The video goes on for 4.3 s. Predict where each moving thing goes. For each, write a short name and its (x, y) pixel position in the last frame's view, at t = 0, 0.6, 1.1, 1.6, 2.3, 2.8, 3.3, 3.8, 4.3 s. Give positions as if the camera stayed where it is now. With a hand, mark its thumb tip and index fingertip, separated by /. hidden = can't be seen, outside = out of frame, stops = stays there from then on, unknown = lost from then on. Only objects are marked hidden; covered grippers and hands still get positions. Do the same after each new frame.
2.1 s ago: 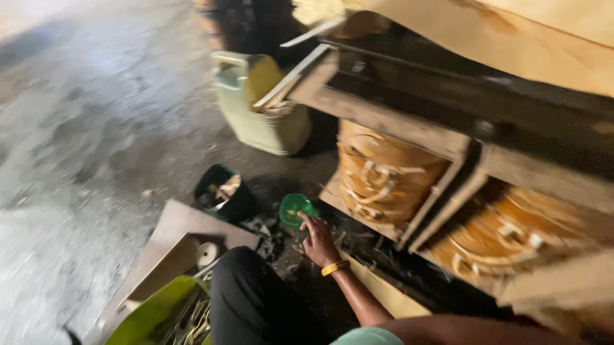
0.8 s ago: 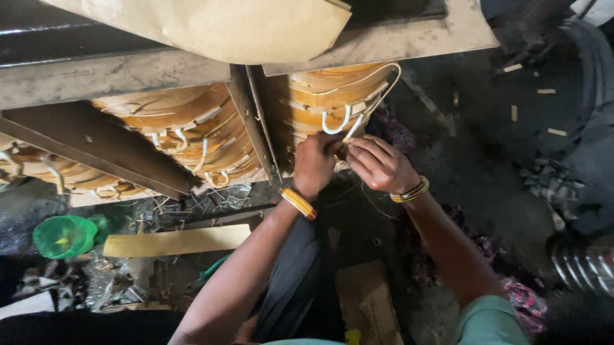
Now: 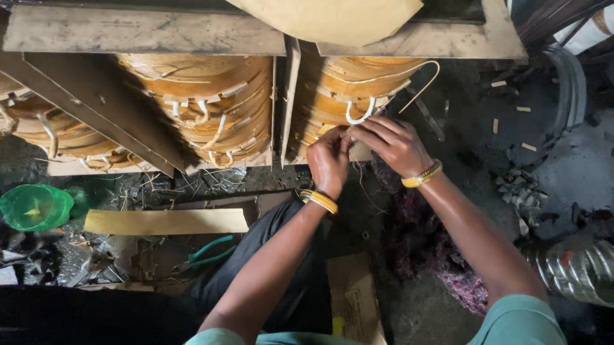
tan paper strip: (165, 221) (165, 221) (165, 221) (165, 221) (165, 221) (167, 225) (184, 246) (242, 257) (272, 253)
left hand: (351, 135)/(344, 135) (348, 139)/(348, 130) (347, 138)/(349, 131) (360, 139)/(348, 133) (348, 142)/(342, 132) (178, 203)/(190, 196) (203, 229)/(205, 224) (236, 236)/(233, 245) (242, 244)/(237, 212)
right hand: (367, 139)/(357, 131) (363, 138)/(360, 133) (365, 139)/(359, 133) (368, 137)/(360, 132) (355, 152)/(354, 147) (224, 215)/(235, 196) (273, 227)/(275, 220) (294, 253)/(294, 249) (310, 251)/(311, 246)

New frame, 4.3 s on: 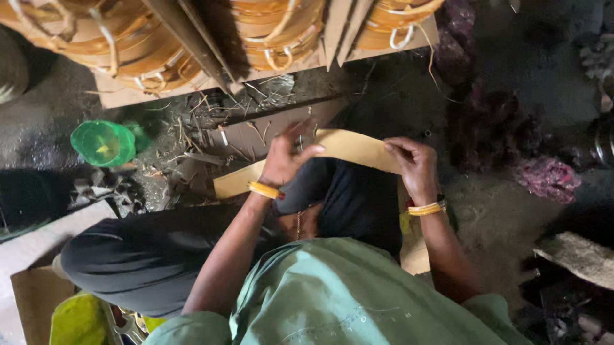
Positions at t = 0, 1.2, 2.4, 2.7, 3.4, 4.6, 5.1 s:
tan paper strip: (357, 149) (378, 172) (101, 238) (69, 294) (36, 316) (454, 92) (515, 42)
left hand: (320, 146)/(309, 114) (342, 173)/(350, 169) (135, 269)/(146, 261) (109, 322)/(117, 300) (64, 261)/(64, 247) (398, 61)/(399, 27) outside
right hand: (386, 148)/(385, 143) (402, 180)/(400, 173) (168, 150)/(133, 137) (119, 144)/(65, 143) (114, 151)/(55, 143) (430, 61)/(425, 49) (471, 18)/(468, 6)

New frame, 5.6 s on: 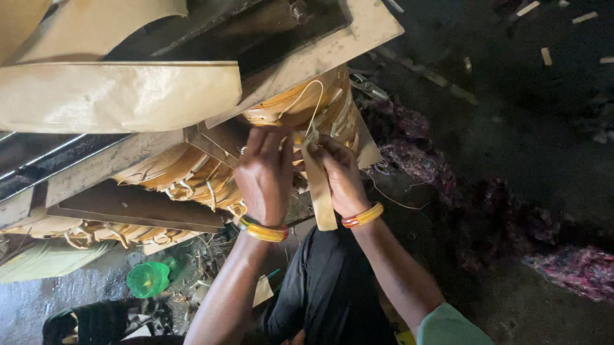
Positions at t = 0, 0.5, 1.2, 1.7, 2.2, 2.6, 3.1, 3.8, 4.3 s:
tan paper strip: (319, 184) (326, 178) (303, 139) (311, 139) (307, 135) (318, 137) (307, 139) (334, 123) (299, 123)
left hand: (291, 140)/(289, 130) (297, 134)/(293, 129) (280, 134)/(273, 132) (293, 147)/(293, 138) (305, 141)/(296, 139) (309, 137)/(301, 138) (314, 155)/(305, 137) (318, 136)/(298, 138) (324, 153)/(305, 136)
right hand: (315, 150)/(307, 145) (316, 148)/(309, 138) (315, 142)/(308, 151) (322, 140)/(314, 147) (315, 140)/(309, 141) (324, 142)/(317, 136) (315, 137)/(327, 140) (344, 130)/(331, 120) (323, 127)/(317, 131)

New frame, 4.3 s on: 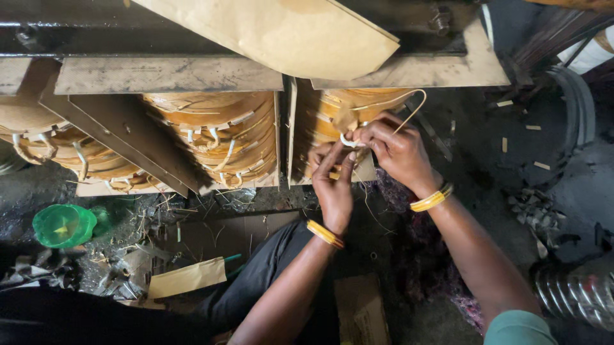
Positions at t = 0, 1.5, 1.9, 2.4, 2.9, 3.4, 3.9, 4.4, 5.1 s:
tan paper strip: (346, 121) (342, 139) (354, 135) (355, 147) (361, 173) (346, 130) (347, 151) (344, 146) (343, 157)
left hand: (355, 158)/(345, 136) (345, 141)/(344, 138) (346, 138)/(342, 139) (350, 154)/(344, 139) (351, 151)/(346, 158) (345, 141)/(346, 141) (344, 147)/(342, 137) (345, 152)/(338, 143) (345, 147)/(340, 162)
right hand: (370, 135)/(365, 136) (357, 132)/(377, 119) (358, 147)/(354, 130) (357, 145)/(349, 140) (372, 154)/(355, 139) (357, 136)/(363, 132) (350, 150)/(349, 128) (351, 146)/(345, 144) (354, 153)/(351, 131)

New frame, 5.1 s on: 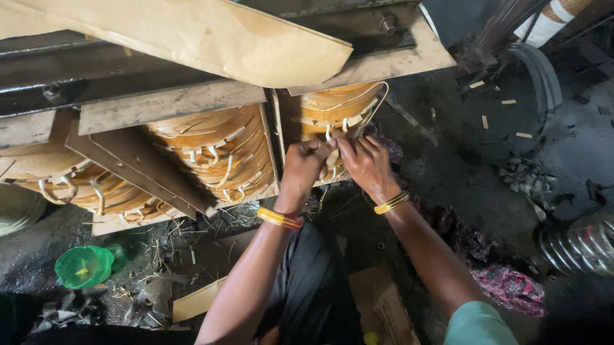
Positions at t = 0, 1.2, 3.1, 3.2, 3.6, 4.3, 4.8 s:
tan paper strip: (332, 153) (320, 139) hidden hidden (335, 134) (334, 134) (341, 131)
left hand: (332, 144)/(330, 159) (327, 140)/(324, 134) unknown
right hand: (342, 149)/(335, 130) (330, 138)/(324, 142) (98, 274)/(62, 274) (147, 262)/(128, 251) (347, 167)/(355, 158) (339, 137)/(333, 128) (347, 124)/(347, 118)

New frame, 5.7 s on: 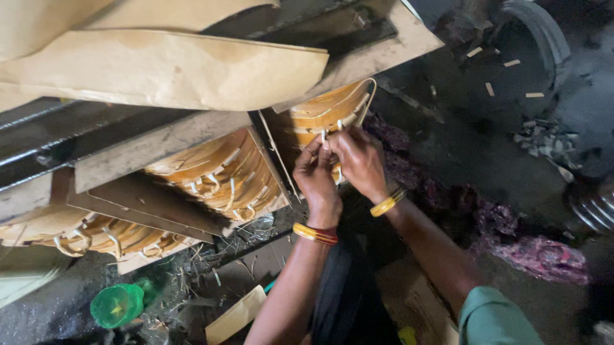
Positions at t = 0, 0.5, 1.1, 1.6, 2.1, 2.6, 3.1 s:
short tan paper piece: (235, 315) (235, 315) (235, 315) (235, 315) (235, 315) (235, 315) (257, 306)
left hand: (328, 146)/(324, 137) (327, 144)/(321, 147) (323, 150)/(328, 147) (339, 136)/(337, 141) (332, 138)/(325, 146) (231, 271)/(232, 270) (238, 319)/(233, 297)
right hand: (335, 143)/(336, 142) (343, 151)/(335, 140) (342, 144)/(339, 142) (360, 141)/(351, 131) (349, 144)/(344, 131) (304, 260)/(300, 247) (262, 298)/(263, 290)

